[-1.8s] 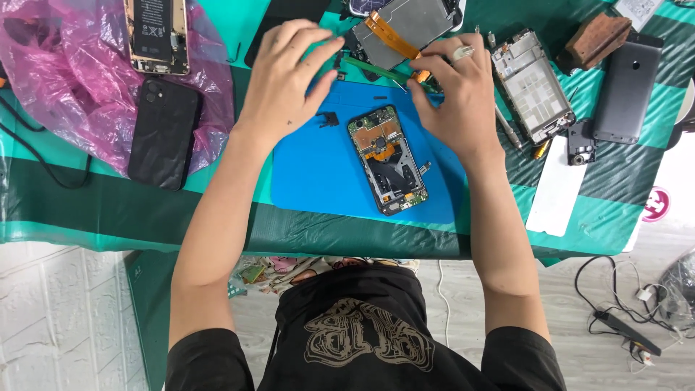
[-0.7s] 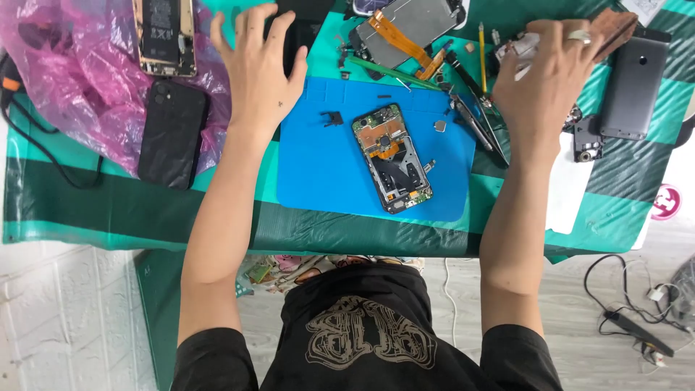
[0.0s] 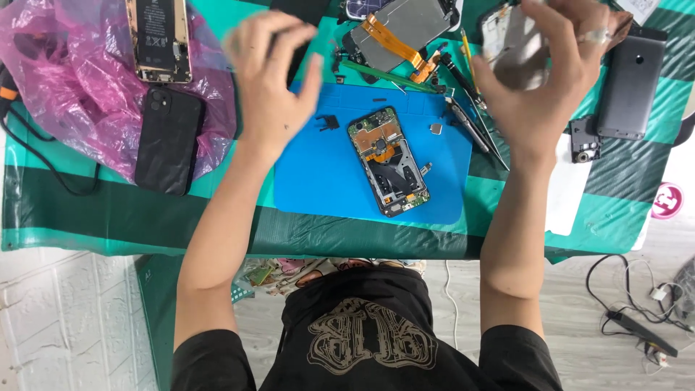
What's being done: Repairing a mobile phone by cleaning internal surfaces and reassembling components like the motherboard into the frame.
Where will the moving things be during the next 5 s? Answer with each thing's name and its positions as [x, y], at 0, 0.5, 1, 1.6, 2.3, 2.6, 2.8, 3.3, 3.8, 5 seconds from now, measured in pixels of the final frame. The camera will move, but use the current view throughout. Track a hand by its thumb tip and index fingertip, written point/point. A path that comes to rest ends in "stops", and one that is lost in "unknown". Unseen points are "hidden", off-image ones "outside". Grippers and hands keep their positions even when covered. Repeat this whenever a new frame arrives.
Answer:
opened smartphone with copper-shielded motherboard: [389, 162] [389, 162] [389, 162] [389, 162] [385, 169] [392, 173] [389, 172] [327, 101] [371, 110] [380, 96]
gray metal phone back cover: [631, 85] [631, 85] [631, 85] [633, 71] [641, 30] [562, 33] [549, 34] [387, 107] [374, 111] [380, 96]
silver phone midframe with black rim: [515, 49] [404, 87] [491, 60] [497, 73] stops
left hand: [317, 54]/[313, 34] [390, 141]/[394, 118] [352, 85]/[358, 73] [349, 154]/[380, 109] [354, 190]/[372, 131] [351, 186]/[378, 140] [354, 190]/[383, 141] [364, 134]/[358, 67] [358, 150]/[363, 71] [361, 131]/[347, 42]
right hand: [482, 60]/[521, 13] [377, 120]/[421, 57] [461, 61]/[500, 28] [603, 87]/[646, 76] [616, 47]/[691, 11] [544, 63]/[615, 9] [533, 59]/[600, 9] [390, 137]/[390, 103] [393, 132]/[376, 115] [387, 129]/[388, 86]

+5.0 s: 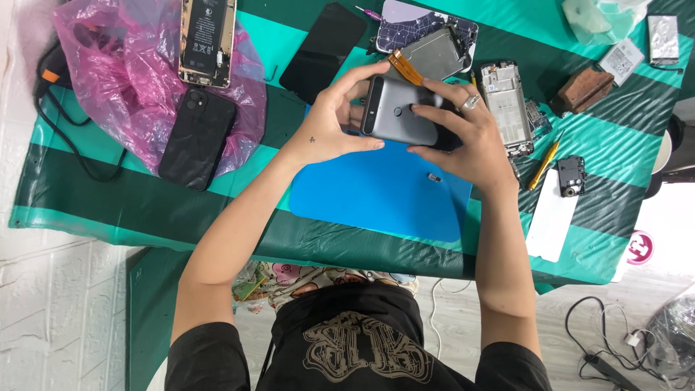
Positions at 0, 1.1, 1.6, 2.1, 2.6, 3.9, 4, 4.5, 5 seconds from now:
opened smartphone with copper-shielded motherboard: [410, 114] [403, 99] [412, 113] [397, 100] [415, 85] [410, 114] [413, 118] [393, 104] [397, 114]
gray metal phone back cover: [413, 113] [405, 96] [413, 110] hidden hidden [411, 111] [414, 116] [406, 112] [398, 108]
left hand: [387, 144]/[386, 66] [368, 98]/[373, 66] [368, 103]/[380, 96] [347, 84]/[357, 71] [363, 92]/[368, 54] [374, 111]/[391, 106] [378, 118]/[394, 112] [348, 77]/[360, 66] [361, 93]/[379, 81]
right hand: [407, 147]/[414, 108] [423, 125]/[418, 109] [430, 125]/[423, 109] [422, 123]/[429, 90] [433, 115]/[438, 86] [441, 119]/[438, 107] [445, 123]/[443, 113] [421, 138]/[445, 85] [429, 127]/[436, 111]

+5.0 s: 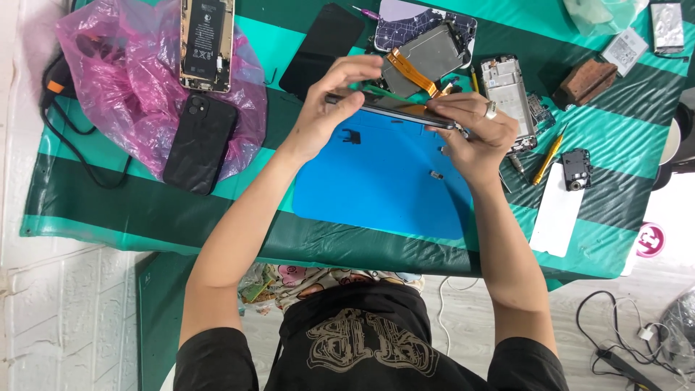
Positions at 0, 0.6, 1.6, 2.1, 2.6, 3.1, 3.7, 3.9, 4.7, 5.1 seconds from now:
opened smartphone with copper-shielded motherboard: [395, 113] [407, 122] [405, 143] [411, 135] [411, 129] [400, 108] [388, 117] [388, 117] [400, 142] [400, 141]
gray metal phone back cover: [395, 108] [407, 116] [406, 139] [414, 130] [411, 127] [399, 105] [388, 114] [387, 114] [399, 140] [399, 138]
left hand: [359, 94]/[377, 81] [377, 133]/[384, 120] [400, 147]/[401, 142] [387, 147]/[405, 134] [373, 131]/[398, 122] [402, 135]/[404, 118] [392, 136]/[395, 129] [386, 133]/[391, 128] [390, 154]/[397, 144] [385, 153]/[391, 143]
right hand: [428, 125]/[435, 109] [436, 134]/[444, 122] [406, 148]/[413, 143] [424, 144]/[433, 134] [421, 137]/[430, 120] [402, 138]/[411, 129] [402, 151]/[403, 143] stops

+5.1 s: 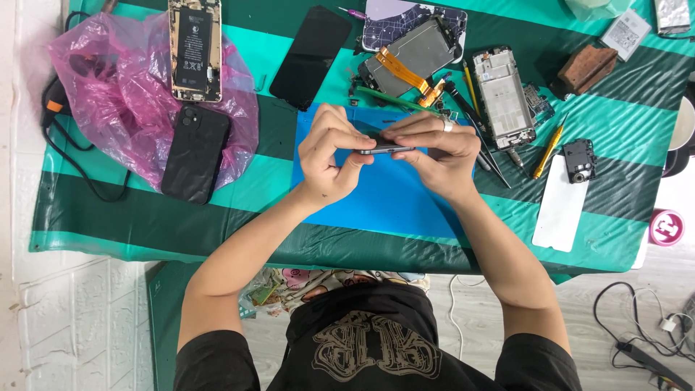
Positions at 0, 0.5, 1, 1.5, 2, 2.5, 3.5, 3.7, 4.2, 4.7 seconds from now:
opened smartphone with copper-shielded motherboard: [386, 144] [391, 95] [417, 112] [380, 106] [365, 112] [541, 19] [529, 29] stops
gray metal phone back cover: [386, 141] [402, 126] [417, 111] [380, 106] [366, 112] hidden hidden hidden hidden hidden
left hand: [370, 157]/[377, 146] [358, 109]/[363, 76] [375, 123]/[388, 104] [376, 147]/[386, 131] [370, 141]/[381, 138] [367, 112]/[369, 92] [372, 115]/[374, 83] [371, 114]/[372, 83] [371, 110]/[372, 88] [372, 102]/[370, 85]
right hand: [389, 154]/[394, 144] [394, 154]/[390, 155] [446, 117]/[459, 84] [411, 142]/[416, 128] [399, 148]/[408, 136] [571, 65]/[563, 51] [532, 66]/[562, 40] [484, 88]/[474, 81] [427, 95]/[423, 98] [422, 92]/[419, 94]

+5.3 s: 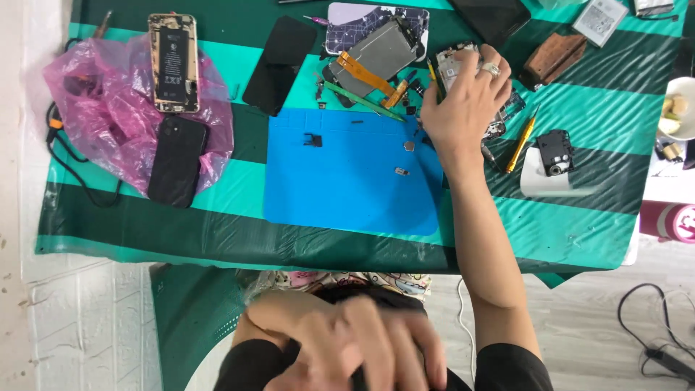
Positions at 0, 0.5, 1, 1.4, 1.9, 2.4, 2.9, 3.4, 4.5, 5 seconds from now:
silver phone midframe with black rim: [465, 85] [464, 80] [473, 66] [366, 108] [336, 107] [341, 108] [342, 103] [349, 78] stops
gold-handled precision knife: [522, 142] [522, 142] [522, 142] [522, 142] [517, 144] [485, 76] [392, 121] [378, 120] stops
left hand: [278, 382]/[358, 386] [293, 249]/[327, 273] [292, 133]/[322, 152] [370, 159]/[365, 97] [343, 130]/[334, 83] [346, 134]/[334, 80] [351, 153]/[315, 73] [350, 133]/[316, 71] [349, 134]/[321, 75] [349, 135]/[321, 75]
right hand: [433, 83]/[459, 58] [441, 81]/[468, 59] [447, 79]/[480, 50] [349, 116]/[371, 98] [516, 124]/[531, 124] [481, 76]/[472, 65] [383, 123]/[385, 117] [384, 118]/[382, 119] stops

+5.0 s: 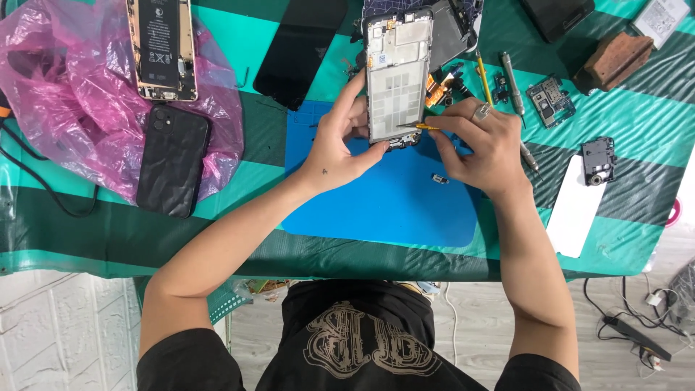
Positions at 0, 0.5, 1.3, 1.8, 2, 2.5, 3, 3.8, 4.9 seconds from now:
gold-handled precision knife: [428, 126] [420, 129] [422, 118] [426, 118] [424, 119] [425, 118] [426, 119] [425, 119] [478, 142]
right hand: [435, 125]/[427, 124] [438, 125]/[423, 128] [438, 119]/[426, 118] [441, 119]/[429, 119] [441, 118]/[425, 119] [441, 117]/[428, 118] [442, 117]/[428, 119] [441, 116]/[428, 119] [462, 142]/[470, 111]

